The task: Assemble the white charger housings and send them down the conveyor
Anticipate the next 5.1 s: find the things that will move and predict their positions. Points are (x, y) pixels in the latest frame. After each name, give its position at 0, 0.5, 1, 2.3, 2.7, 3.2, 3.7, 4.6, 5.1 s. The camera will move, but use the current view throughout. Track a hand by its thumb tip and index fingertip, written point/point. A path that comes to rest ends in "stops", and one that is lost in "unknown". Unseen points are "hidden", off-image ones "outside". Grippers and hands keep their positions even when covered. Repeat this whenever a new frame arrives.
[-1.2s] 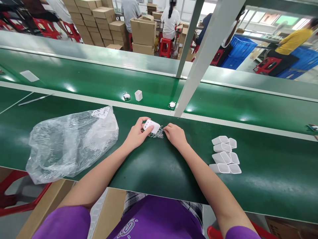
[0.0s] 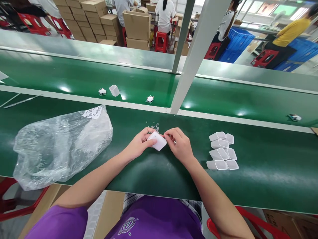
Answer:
left hand: (158, 139)/(156, 134) (160, 141)/(157, 136) (160, 146)/(157, 140) (159, 146)/(156, 141) (160, 145)/(156, 141) (160, 145)/(158, 141) (159, 144)/(157, 140) (158, 141)/(160, 141) (158, 142)/(160, 143)
right hand: (166, 134)/(163, 136) (168, 136)/(165, 138) (164, 140)/(160, 142) (163, 141)/(161, 142) (164, 140)/(161, 141) (164, 140)/(161, 141) (164, 142)/(159, 140) (159, 142)/(157, 141) (159, 144)/(157, 144)

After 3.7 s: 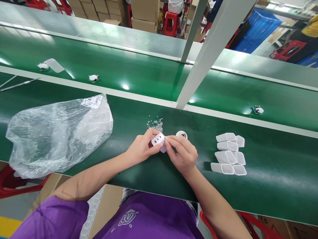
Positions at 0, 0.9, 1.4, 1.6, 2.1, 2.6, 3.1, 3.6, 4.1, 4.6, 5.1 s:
white charger housing: (159, 141) (158, 147) (158, 148) (157, 148) (161, 142) (159, 127) (154, 85) (145, 84) (103, 78) stops
white charger housing: (226, 137) (226, 137) (226, 137) (226, 137) (226, 137) (226, 137) (226, 137) (217, 134) (170, 126) (151, 114) (153, 116)
left hand: (162, 142)/(160, 137) (161, 139)/(164, 138) (161, 140)/(163, 141) (161, 142)/(162, 142) (161, 143)/(160, 133) (158, 130)/(157, 121) (155, 86)/(151, 80) (149, 87)/(142, 72) (172, 131)/(169, 121) (153, 113)/(150, 110) (154, 116)/(152, 112)
right hand: (167, 141)/(163, 139) (163, 142)/(160, 139) (163, 144)/(160, 142) (162, 144)/(159, 143) (170, 135)/(163, 133) (175, 132)/(169, 130) (195, 132)/(190, 127) (227, 134)/(217, 122) (184, 130)/(181, 122) (165, 133)/(162, 133) (163, 131)/(161, 136)

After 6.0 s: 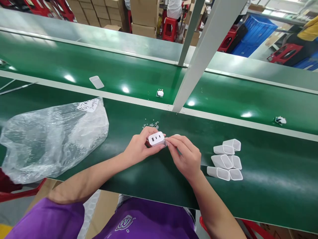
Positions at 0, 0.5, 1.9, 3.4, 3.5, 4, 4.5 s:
white charger housing: (157, 139) (158, 139) (154, 143) stops
left hand: (164, 145)/(158, 136) (162, 144)/(163, 132) (158, 141)/(159, 137) (158, 144)/(156, 144) (158, 144)/(156, 143) (160, 141)/(158, 142) (160, 142)/(158, 141)
right hand: (169, 141)/(163, 141) (170, 141)/(164, 139) (162, 143)/(159, 137) (160, 148)/(156, 146) (160, 148)/(156, 145) (160, 145)/(157, 142) (160, 145)/(159, 141)

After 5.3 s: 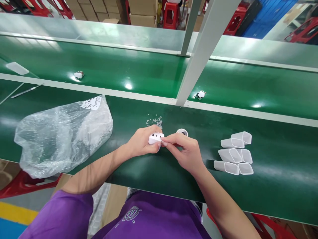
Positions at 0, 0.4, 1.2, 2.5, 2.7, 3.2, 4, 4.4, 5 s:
white charger housing: (156, 139) (159, 130) (164, 134) (163, 145) (163, 142) (130, 120) (54, 70) stops
white charger housing: (242, 137) (242, 137) (242, 137) (242, 137) (242, 137) (242, 137) (253, 137) (171, 129) (148, 115)
left hand: (160, 141)/(160, 137) (162, 134)/(162, 123) (164, 132)/(161, 125) (162, 137)/(165, 136) (163, 134)/(163, 130) unknown
right hand: (165, 142)/(160, 142) (181, 126)/(175, 120) (178, 136)/(178, 129) (166, 138)/(162, 137) (168, 135)/(163, 131) (175, 130)/(170, 123) (253, 135)/(247, 131) (179, 133)/(179, 121) (164, 131)/(160, 130)

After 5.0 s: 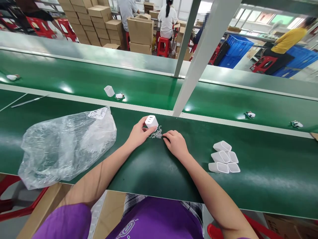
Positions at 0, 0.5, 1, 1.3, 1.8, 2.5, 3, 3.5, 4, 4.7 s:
white charger housing: (152, 123) (153, 124) (162, 138) (164, 140) (162, 143) (165, 139) (166, 140) (166, 140) (164, 139) (161, 144)
left hand: (155, 126)/(153, 118) (156, 128)/(155, 120) (164, 144)/(169, 134) (166, 146)/(171, 136) (170, 150)/(160, 137) (170, 143)/(166, 138) (169, 144)/(169, 135) (170, 146)/(167, 137) (167, 145)/(163, 134) (164, 141)/(166, 138)
right hand: (164, 137)/(161, 137) (161, 135)/(161, 138) (173, 133)/(170, 134) (175, 134)/(170, 134) (171, 140)/(171, 142) (174, 138)/(172, 140) (175, 138)/(172, 139) (176, 139)/(172, 138) (173, 142)/(168, 136) (168, 139)/(165, 138)

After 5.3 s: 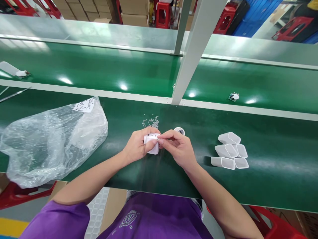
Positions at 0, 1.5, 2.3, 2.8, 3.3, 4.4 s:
white charger housing: (152, 143) (156, 133) (155, 141) (155, 143) (156, 142) (154, 123)
small round white tool: (179, 132) (174, 136) (171, 140) (168, 142) (165, 142) hidden
left hand: (160, 138)/(159, 137) (159, 134)/(158, 125) (161, 142)/(161, 136) (161, 143)/(159, 139) (160, 146)/(159, 140) (150, 120)/(151, 116)
right hand: (159, 141)/(159, 139) (172, 135)/(175, 134) (171, 137)/(168, 133) (169, 138)/(161, 135) (166, 140)/(160, 136) (155, 128)/(156, 114)

